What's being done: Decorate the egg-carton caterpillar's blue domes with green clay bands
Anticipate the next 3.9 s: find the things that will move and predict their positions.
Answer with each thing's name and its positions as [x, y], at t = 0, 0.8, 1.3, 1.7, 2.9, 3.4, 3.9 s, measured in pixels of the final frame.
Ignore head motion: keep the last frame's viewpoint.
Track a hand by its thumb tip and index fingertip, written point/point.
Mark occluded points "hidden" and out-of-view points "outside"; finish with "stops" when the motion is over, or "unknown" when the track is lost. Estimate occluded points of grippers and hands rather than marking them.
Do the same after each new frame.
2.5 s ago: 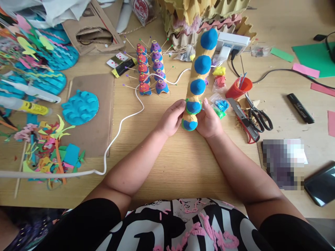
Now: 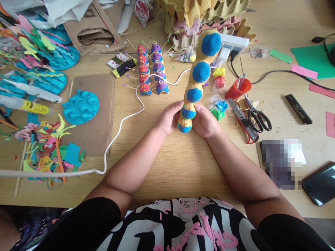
yellow egg-carton caterpillar with blue domes: [195, 93] [194, 91] [195, 87] [193, 87] hidden hidden [196, 84]

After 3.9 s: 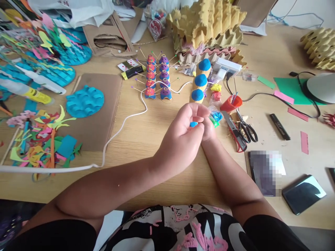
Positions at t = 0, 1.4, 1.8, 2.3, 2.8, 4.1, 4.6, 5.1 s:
yellow egg-carton caterpillar with blue domes: [197, 95] [198, 95] [193, 96] [195, 99] [196, 97] [192, 94] [190, 96] [190, 97]
thin blue sculpting tool: hidden hidden hidden hidden hidden [200, 111] [207, 114] [201, 117]
left hand: [204, 124]/[207, 114] [184, 105]/[188, 108] [186, 103]/[189, 110] [187, 106]/[188, 113] [187, 104]/[188, 112] [181, 98]/[188, 106] stops
right hand: [198, 106]/[192, 112] [201, 107]/[194, 110] [198, 110]/[191, 113] [196, 109]/[190, 113] [199, 107]/[190, 110] [202, 107]/[203, 109] [202, 108]/[204, 114] [192, 115]/[196, 115]

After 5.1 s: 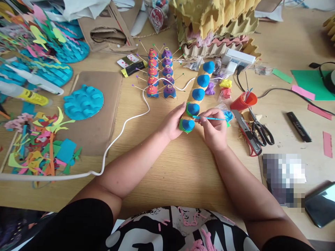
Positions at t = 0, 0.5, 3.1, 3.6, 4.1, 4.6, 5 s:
yellow egg-carton caterpillar with blue domes: [198, 95] [198, 95] [205, 97] [204, 98] stops
thin blue sculpting tool: [210, 119] [210, 120] [183, 89] [177, 142] [179, 145] [214, 127] [211, 126]
left hand: [187, 99]/[193, 107] [188, 99]/[193, 107] [184, 91]/[200, 94] unknown
right hand: [201, 117]/[205, 116] [199, 116]/[201, 119] [169, 77]/[171, 89] [166, 139]/[168, 141] [170, 143]/[171, 146] [202, 124]/[203, 124] [200, 122]/[202, 123]

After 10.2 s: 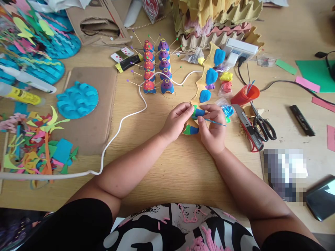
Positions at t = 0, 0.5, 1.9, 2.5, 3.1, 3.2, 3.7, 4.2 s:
left hand: [195, 105]/[190, 115] [194, 102]/[189, 113] [194, 100]/[191, 110] [193, 99]/[190, 109] [190, 98]/[191, 107] [189, 98]/[191, 107] [189, 99]/[195, 106] [190, 97]/[196, 106]

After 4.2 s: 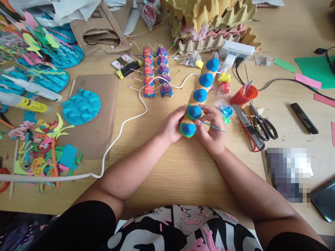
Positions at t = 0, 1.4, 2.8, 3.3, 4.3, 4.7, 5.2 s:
left hand: [188, 100]/[194, 108] [187, 105]/[197, 104] [186, 106]/[195, 107] [183, 103]/[193, 107] stops

